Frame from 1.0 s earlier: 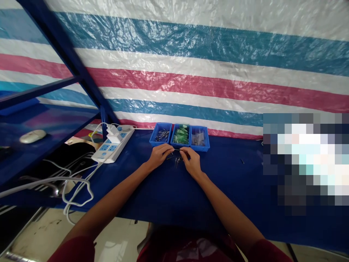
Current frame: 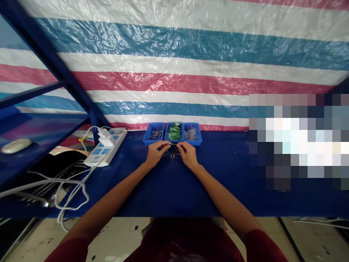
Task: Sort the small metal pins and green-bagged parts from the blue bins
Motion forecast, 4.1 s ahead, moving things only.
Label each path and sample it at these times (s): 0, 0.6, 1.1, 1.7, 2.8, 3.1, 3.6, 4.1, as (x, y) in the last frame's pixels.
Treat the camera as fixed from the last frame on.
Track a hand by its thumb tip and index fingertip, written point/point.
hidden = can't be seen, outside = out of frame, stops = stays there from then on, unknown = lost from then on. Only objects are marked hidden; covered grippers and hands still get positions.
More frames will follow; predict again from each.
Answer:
small metal pin: hidden hidden (179, 146) (173, 147) (172, 146) hidden hidden hidden
left hand: (170, 145)/(171, 144) (167, 140)/(169, 138) (173, 147)/(173, 146) (171, 146)/(174, 144) (172, 145)/(171, 145) (172, 145)/(172, 145) (173, 146)/(173, 145) (152, 132)/(153, 138)
right hand: (178, 145)/(175, 147) (184, 138)/(180, 140) (182, 145)/(178, 143) (176, 147)/(174, 148) (177, 146)/(175, 147) (182, 144)/(179, 141) (176, 147)/(176, 150) (181, 144)/(176, 146)

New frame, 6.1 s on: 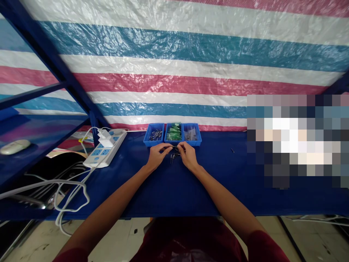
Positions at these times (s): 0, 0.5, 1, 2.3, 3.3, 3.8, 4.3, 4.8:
left hand: (172, 148)/(172, 147) (172, 147)/(171, 147) (171, 145)/(170, 144) (172, 148)/(171, 144) (172, 147)/(172, 147) (171, 147)/(174, 144) (171, 147)/(172, 143) (165, 140)/(164, 146)

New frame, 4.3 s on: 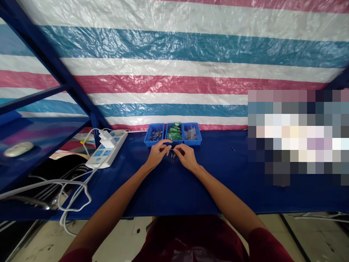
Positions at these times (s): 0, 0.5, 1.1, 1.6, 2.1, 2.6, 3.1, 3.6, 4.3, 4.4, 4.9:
left hand: (171, 146)/(172, 143) (165, 140)/(165, 146) (151, 130)/(154, 135) (170, 151)/(169, 149) (170, 152)/(171, 152) (164, 148)/(164, 148) (165, 150)/(167, 152) (170, 148)/(173, 147) stops
right hand: (174, 149)/(173, 151) (179, 145)/(176, 147) (179, 145)/(175, 148) (180, 144)/(177, 147) (180, 145)/(176, 148) (180, 144)/(176, 148) (179, 145)/(175, 148) (176, 148)/(173, 147) stops

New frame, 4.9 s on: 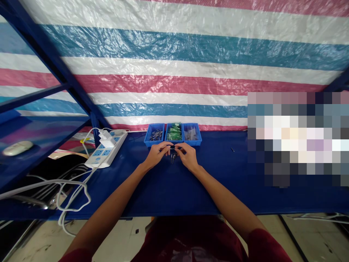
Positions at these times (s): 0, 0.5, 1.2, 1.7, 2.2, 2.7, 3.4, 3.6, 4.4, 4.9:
left hand: (170, 147)/(174, 145) (170, 147)/(173, 144) (170, 145)/(169, 151) (171, 145)/(171, 145) (171, 147)/(174, 145) (171, 146)/(171, 143) (173, 146)/(172, 145) (170, 143)/(168, 144) (171, 146)/(172, 143) (170, 145)/(171, 142)

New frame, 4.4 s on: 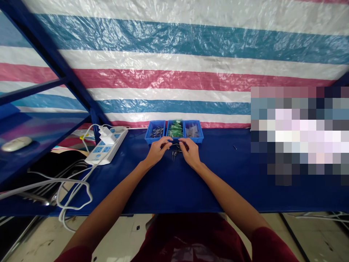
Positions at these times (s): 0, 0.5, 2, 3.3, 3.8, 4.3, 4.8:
left hand: (172, 143)/(173, 140) (171, 142)/(172, 139) (171, 150)/(171, 144) (173, 150)/(171, 148) (172, 148)/(171, 145) (175, 156)/(170, 153) (172, 156)/(168, 156)
right hand: (181, 143)/(177, 141) (178, 145)/(175, 147) (181, 142)/(177, 143) (179, 144)/(175, 145) (180, 144)/(177, 146) (181, 151)/(178, 150) (180, 151)/(179, 152)

